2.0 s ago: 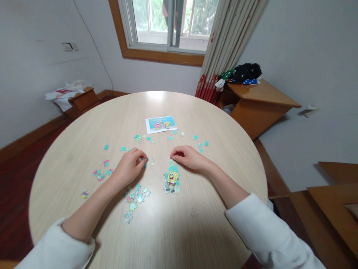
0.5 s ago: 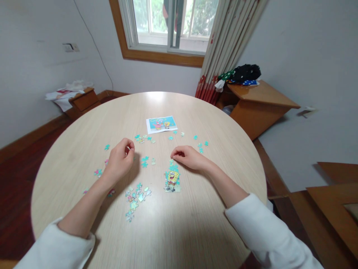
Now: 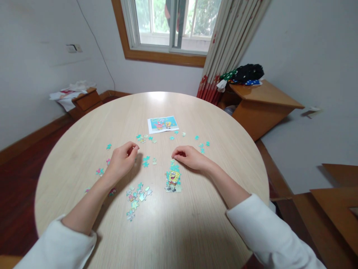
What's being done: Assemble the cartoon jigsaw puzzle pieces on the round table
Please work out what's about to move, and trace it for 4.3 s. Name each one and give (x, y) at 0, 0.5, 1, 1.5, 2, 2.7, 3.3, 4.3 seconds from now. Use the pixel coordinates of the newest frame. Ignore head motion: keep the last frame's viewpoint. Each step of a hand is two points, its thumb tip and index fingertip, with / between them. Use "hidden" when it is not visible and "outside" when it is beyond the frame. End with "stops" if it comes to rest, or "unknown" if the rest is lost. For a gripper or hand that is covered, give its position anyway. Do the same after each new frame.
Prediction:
left hand: (137, 147)/(138, 152) (137, 147)/(132, 157) (127, 142)/(129, 147) (111, 136)/(112, 138) (123, 153)/(118, 159) (113, 154)/(108, 158) (112, 159)/(107, 160) (104, 151)/(109, 148)

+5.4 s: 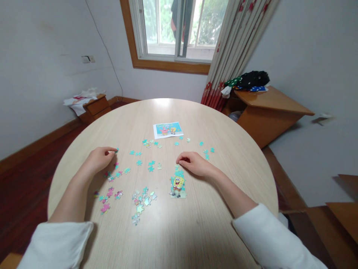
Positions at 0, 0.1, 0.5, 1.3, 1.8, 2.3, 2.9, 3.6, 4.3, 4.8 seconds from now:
turquoise puzzle piece: (207, 157) (207, 157) (207, 157) (207, 157) (207, 157) (207, 157) (207, 156) (207, 154) (182, 165) (180, 166)
left hand: (114, 154)/(117, 153) (115, 152)/(118, 152) (142, 148)/(145, 144) (141, 152)/(143, 151) (140, 152)/(140, 155) (138, 151)/(137, 153) (137, 153)/(135, 155) (140, 153)/(139, 155) stops
right hand: (181, 162)/(176, 165) (181, 162)/(176, 165) (181, 162)/(176, 165) (212, 144)/(210, 144) (210, 148)/(208, 149) (215, 148)/(212, 149) (206, 159)/(206, 156) (205, 158)/(209, 155) (181, 166)/(185, 165) (181, 167)/(183, 165)

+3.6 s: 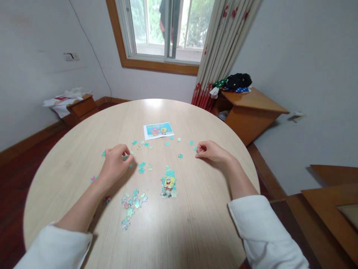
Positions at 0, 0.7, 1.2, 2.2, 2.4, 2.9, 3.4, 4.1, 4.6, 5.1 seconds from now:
turquoise puzzle piece: (197, 153) (172, 165) (171, 166) (177, 155) (174, 155) (168, 157) stops
left hand: (130, 155)/(129, 157) (131, 156)/(129, 159) (131, 156)/(129, 159) (123, 152)/(121, 155) (116, 150)/(114, 152) (124, 153)/(124, 155) (124, 150)/(126, 152) (97, 151)/(99, 152) (120, 170)/(109, 170) (120, 167)/(109, 168)
right hand: (195, 157)/(199, 154) (172, 166)/(175, 165) (172, 167)/(174, 165) (179, 153)/(177, 154) (175, 154)/(175, 154) (171, 156)/(170, 156) (171, 156)/(170, 154) (171, 156)/(170, 158) stops

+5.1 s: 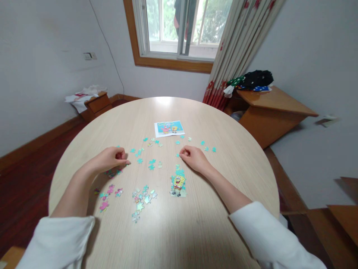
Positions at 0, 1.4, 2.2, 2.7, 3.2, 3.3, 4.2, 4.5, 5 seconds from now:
pink and turquoise puzzle piece: (121, 170) (121, 170) (123, 166) (125, 162) stops
left hand: (131, 162)/(121, 162) (124, 154)/(117, 159) (126, 164)/(117, 163) (127, 162)/(116, 162) (126, 159)/(117, 162) stops

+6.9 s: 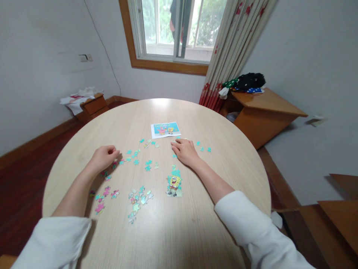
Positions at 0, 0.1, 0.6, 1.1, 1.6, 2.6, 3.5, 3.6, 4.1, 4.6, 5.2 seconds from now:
turquoise puzzle piece: hidden hidden hidden (179, 145) (178, 147) (177, 167) stops
right hand: (173, 146)/(170, 145) (174, 146)/(171, 147) (181, 147)/(172, 142) (178, 147)/(179, 145) (179, 148)/(178, 146) (180, 168)/(177, 168) (181, 167)/(179, 167) (181, 167)/(179, 167) (180, 167)/(180, 165) (176, 167)/(180, 164) (182, 172)/(185, 165)

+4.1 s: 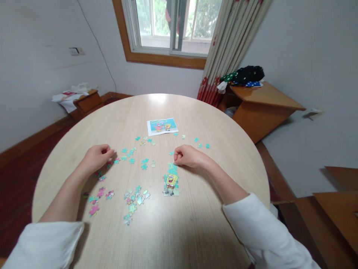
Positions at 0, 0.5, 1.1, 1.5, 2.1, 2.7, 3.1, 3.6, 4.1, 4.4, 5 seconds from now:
assembled SpongeBob puzzle section: (171, 182) (171, 182) (178, 181) stops
turquoise and light green puzzle piece: (124, 158) (124, 158) (124, 158) (124, 158) (123, 159) (123, 159) (121, 160) (131, 153) (171, 163) stops
left hand: (114, 151)/(108, 157) (114, 151)/(108, 157) (114, 151)/(108, 158) (114, 151)/(108, 157) (125, 158)/(123, 156) (125, 161)/(124, 159) (126, 163)/(123, 161) (133, 156)/(127, 155) (169, 162)/(170, 163) (170, 163)/(170, 165) (168, 164)/(170, 166)
right hand: (178, 164)/(177, 163) (174, 164)/(178, 162) (180, 170)/(182, 162) (176, 154)/(186, 156) (187, 137)/(199, 140) (187, 137)/(199, 140) (187, 137)/(198, 141) (186, 137)/(198, 140) (186, 136)/(197, 140) (185, 136)/(196, 139) (184, 141)/(193, 143)

